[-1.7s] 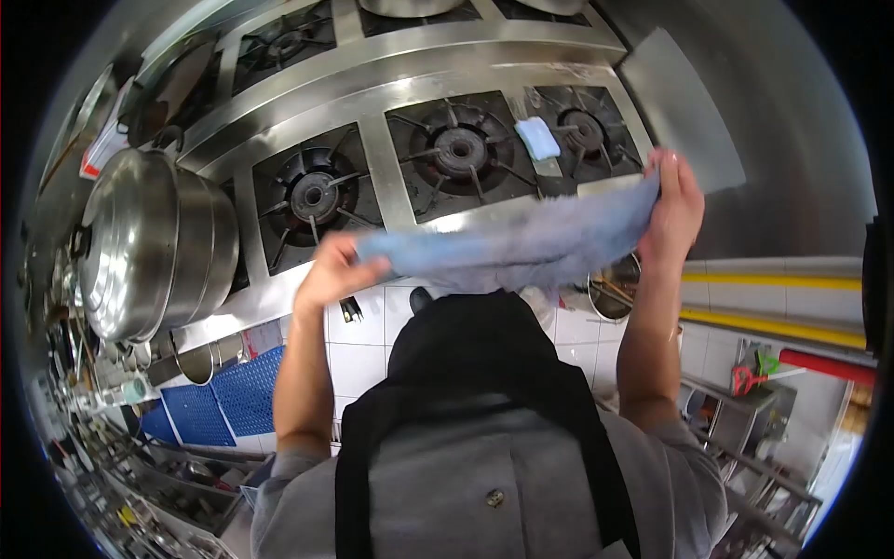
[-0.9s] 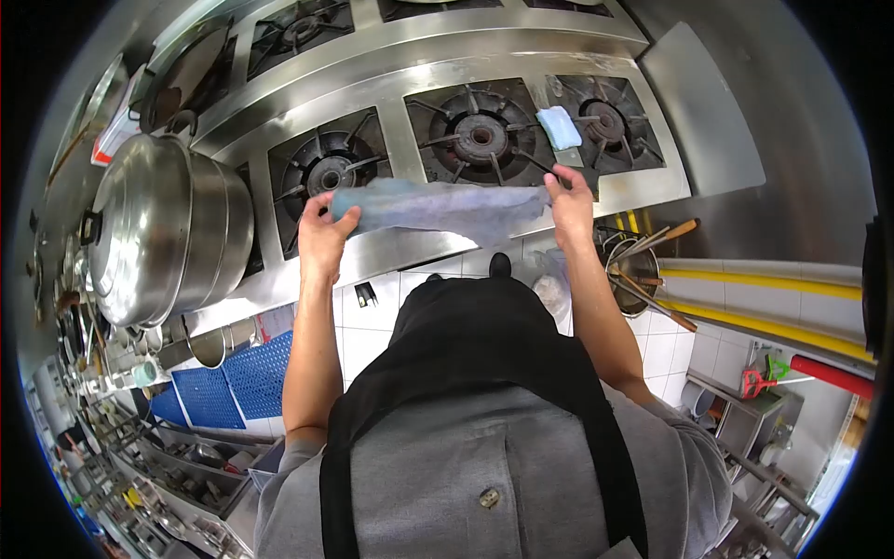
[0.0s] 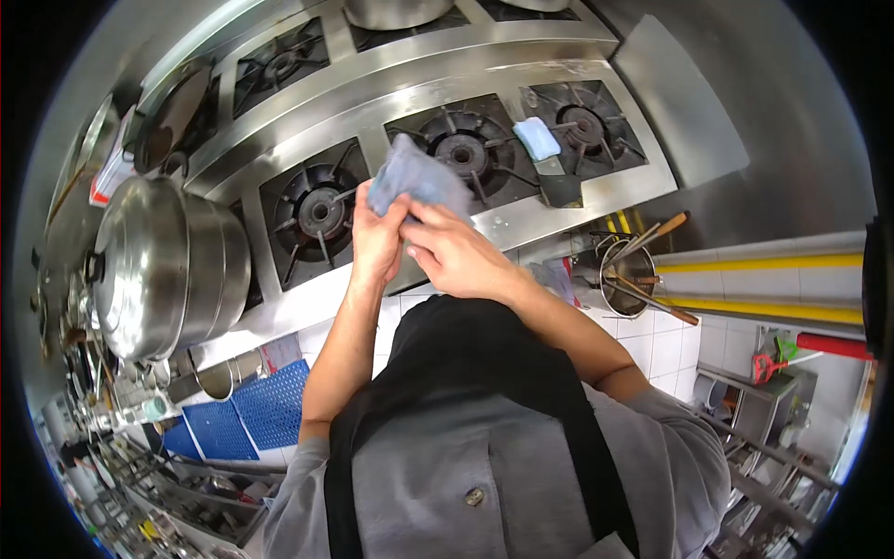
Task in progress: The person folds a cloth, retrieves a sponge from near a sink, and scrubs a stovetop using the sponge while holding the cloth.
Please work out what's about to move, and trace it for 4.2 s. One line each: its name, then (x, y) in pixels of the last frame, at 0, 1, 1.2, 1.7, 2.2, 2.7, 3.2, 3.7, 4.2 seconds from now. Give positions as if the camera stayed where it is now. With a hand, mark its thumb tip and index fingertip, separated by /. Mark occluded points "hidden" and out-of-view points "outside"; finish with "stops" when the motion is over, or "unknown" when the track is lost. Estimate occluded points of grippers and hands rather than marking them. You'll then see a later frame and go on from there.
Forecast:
blue-gray cloth: (416, 182) (631, 113) (630, 65) (582, 91) (579, 95) (579, 84) (507, 73) (315, 198) (297, 177)
square cast-iron burner grate: (583, 130) (583, 130) (583, 130) (583, 130) (580, 128) (583, 122) (536, 102) (379, 175) (374, 176)
left hand: (402, 196)/(392, 177) (537, 191)/(539, 172) (537, 180)/(535, 164) (531, 176)/(527, 166) (528, 175)/(525, 168) (522, 177)/(521, 173) (482, 231)/(480, 227) (387, 364)/(390, 356) (355, 366)/(359, 357)
right hand: (410, 249)/(402, 226) (632, 140)/(619, 135) (618, 91)/(614, 89) (561, 128)/(562, 124) (571, 129)/(566, 124) (579, 115)/(570, 111) (511, 90)/(506, 84) (333, 188)/(335, 185) (348, 158)/(346, 151)

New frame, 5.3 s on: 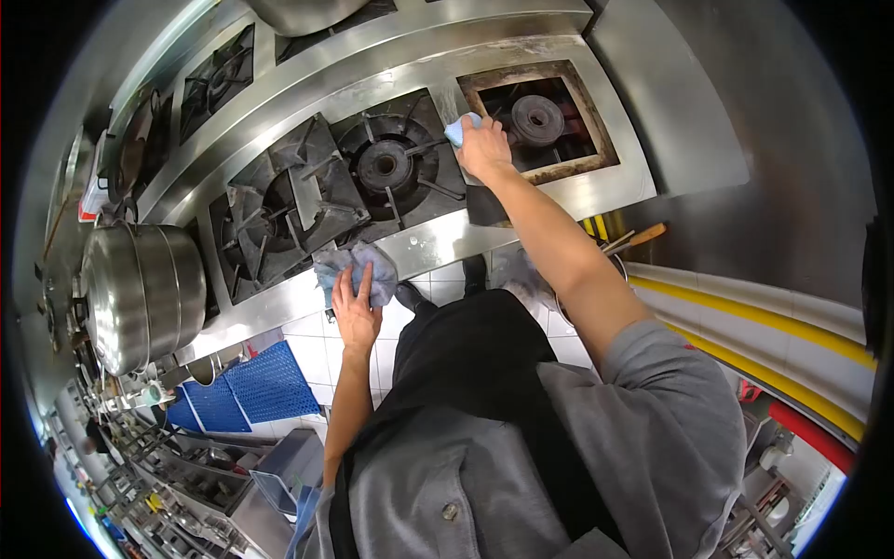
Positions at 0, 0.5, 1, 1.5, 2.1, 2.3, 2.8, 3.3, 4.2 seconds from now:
blue-gray cloth: (355, 271) (365, 278) (346, 298) (340, 312) (425, 393) hidden hidden hidden hidden
blue and green sponge: (462, 130) (484, 220) (578, 262) (608, 352) (666, 422) (700, 417) (747, 416) (768, 426) (780, 468)
left hand: (372, 305)/(368, 266) (359, 311)/(359, 273) (345, 305)/(343, 271) (335, 302)/(316, 275) (568, 382)/(564, 372) (658, 420)/(657, 412) (749, 391)/(749, 388) (788, 403)/(790, 402) unknown
right hand: (463, 149)/(469, 122) (486, 242)/(495, 209) (596, 271)/(589, 248) (631, 361)/(621, 341) (674, 430)/(674, 418) (706, 426)/(706, 415) (751, 425)/(752, 415) (768, 436)/(771, 427) (783, 466)/(778, 469)

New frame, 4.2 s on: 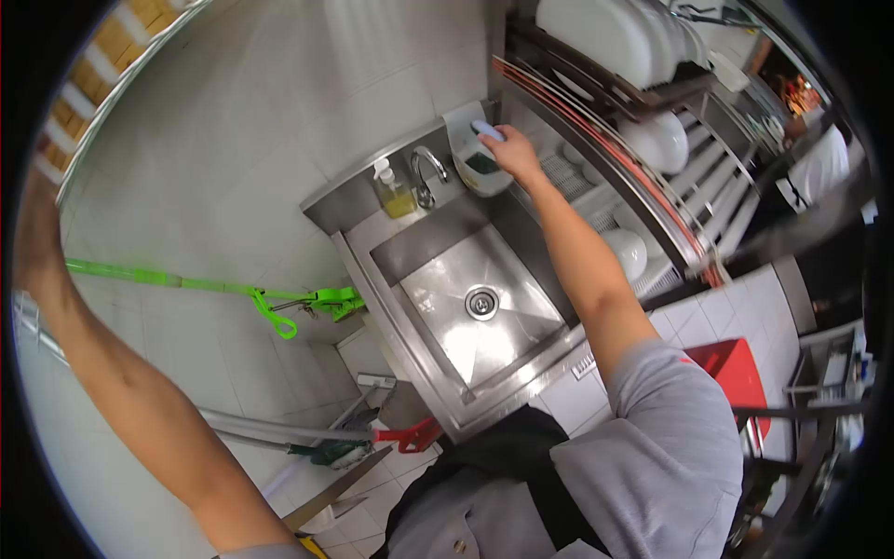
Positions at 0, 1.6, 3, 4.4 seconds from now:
blue and green sponge: (487, 131) hidden outside outside

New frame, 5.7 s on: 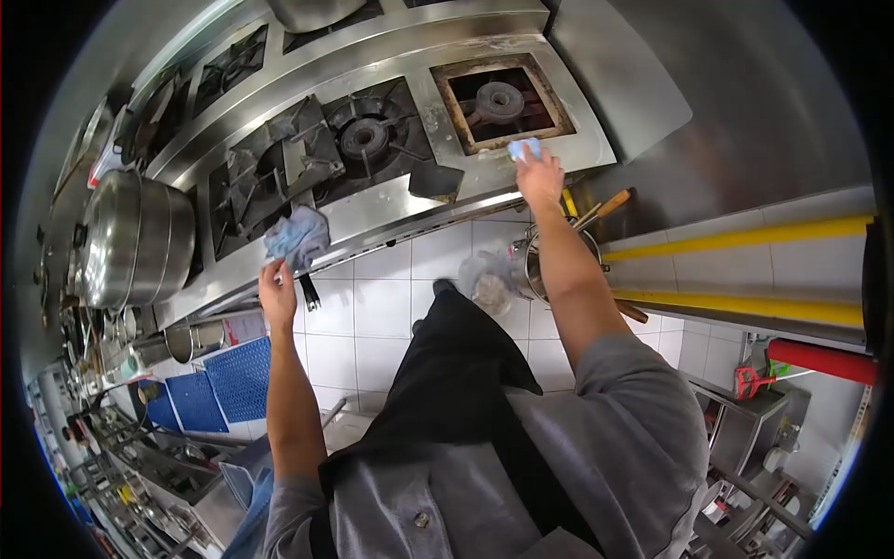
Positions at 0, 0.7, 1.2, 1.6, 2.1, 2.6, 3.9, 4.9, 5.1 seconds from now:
blue and green sponge: (525, 150) (563, 77) (530, 37) (472, 41) (410, 62) (431, 117) (432, 168) (515, 148) (523, 144)
left hand: (286, 268)/(282, 263) (292, 220)/(289, 237) stops
right hand: (517, 163)/(523, 145) (561, 85)/(565, 74) (526, 44)/(528, 38) (473, 49)/(473, 44) (420, 70)/(413, 62) (443, 130)/(429, 117) (451, 181)/(435, 164) (514, 163)/(516, 147) (516, 161)/(518, 143)

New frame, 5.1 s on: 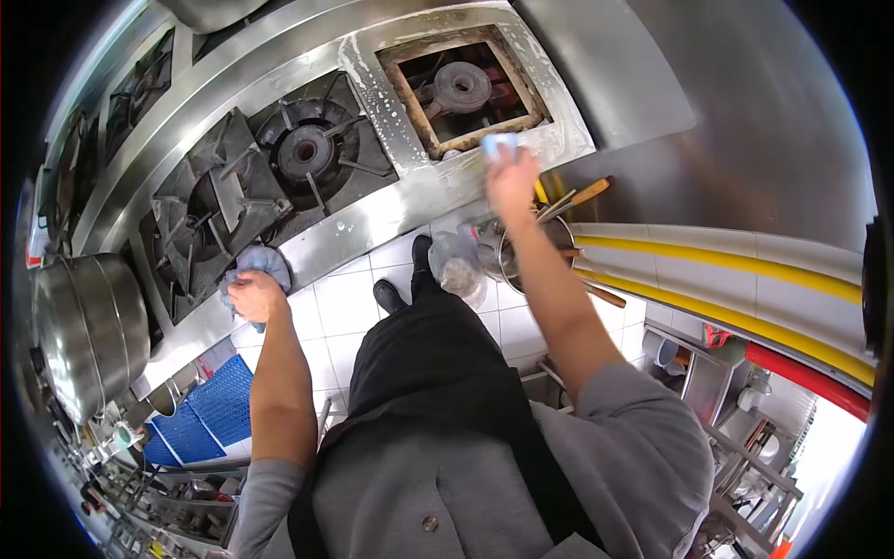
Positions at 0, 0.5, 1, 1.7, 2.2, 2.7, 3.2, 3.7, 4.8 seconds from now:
blue and green sponge: (500, 147) (467, 163) (463, 163) (529, 143) (518, 145) (524, 142) (553, 133) (553, 135) (475, 167)
right hand: (493, 166)/(494, 145) (476, 179)/(475, 156) (476, 179)/(473, 157) (518, 158)/(520, 139) (509, 162)/(511, 143) (518, 161)/(520, 142) (543, 146)/(545, 132) (545, 144)/(549, 130) (486, 186)/(481, 167)

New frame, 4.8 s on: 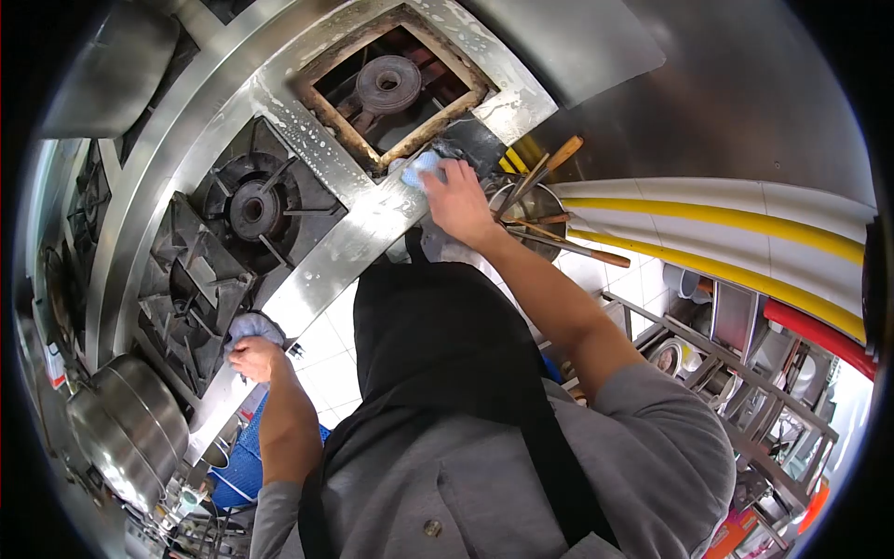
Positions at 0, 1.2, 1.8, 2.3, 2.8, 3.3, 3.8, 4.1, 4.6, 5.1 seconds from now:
blue and green sponge: (423, 170) (356, 233) stops
black abrasive sheet: (469, 144) (469, 144) (478, 138) (444, 156) (426, 187) (460, 154) (483, 124) (418, 173) (434, 170) (432, 164)
right hand: (436, 193)/(425, 175) (466, 187)/(496, 164) (492, 157)/(498, 147) (433, 212)/(440, 162) (441, 228)/(412, 191) (451, 186)/(440, 157) (454, 148)/(458, 121) (419, 200)/(409, 170) (434, 197)/(423, 169) (448, 192)/(424, 167)

